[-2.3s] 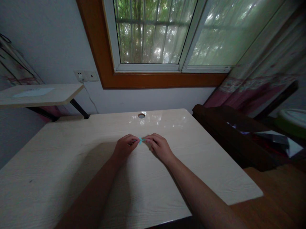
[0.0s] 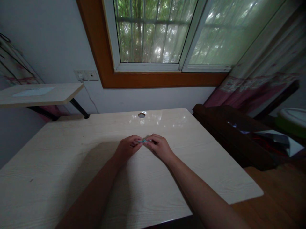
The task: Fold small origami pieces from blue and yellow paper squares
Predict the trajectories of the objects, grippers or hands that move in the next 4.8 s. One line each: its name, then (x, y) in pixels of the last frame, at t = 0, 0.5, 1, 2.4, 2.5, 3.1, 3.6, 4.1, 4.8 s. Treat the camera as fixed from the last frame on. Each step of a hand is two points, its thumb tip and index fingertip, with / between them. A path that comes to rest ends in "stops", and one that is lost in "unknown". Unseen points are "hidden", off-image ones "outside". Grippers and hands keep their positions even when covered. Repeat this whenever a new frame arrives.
left hand: (141, 145)/(142, 141) (141, 144)/(142, 144) (141, 146)/(141, 147) (141, 142)/(142, 143) (141, 142)/(141, 143) (142, 142)/(141, 144) (142, 142)/(142, 140) (141, 141)/(141, 142) (137, 139)/(138, 137)

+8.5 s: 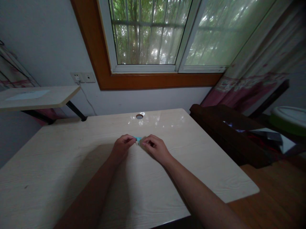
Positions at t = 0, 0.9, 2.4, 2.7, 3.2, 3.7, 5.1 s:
left hand: (135, 140)/(135, 141) (138, 143)/(139, 145) (139, 144)/(140, 143) (138, 143)/(139, 142) (140, 144)/(140, 143) stops

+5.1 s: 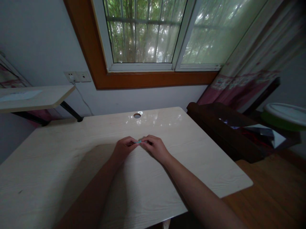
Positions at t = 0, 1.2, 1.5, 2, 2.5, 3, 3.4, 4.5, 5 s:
left hand: (138, 144)/(138, 144) (137, 141)/(136, 138) (134, 138)/(135, 136) (137, 140)/(138, 140) (138, 143)/(140, 138) (138, 142)/(139, 140) (140, 144)/(140, 137) (135, 139)/(136, 139) (137, 141)/(138, 141)

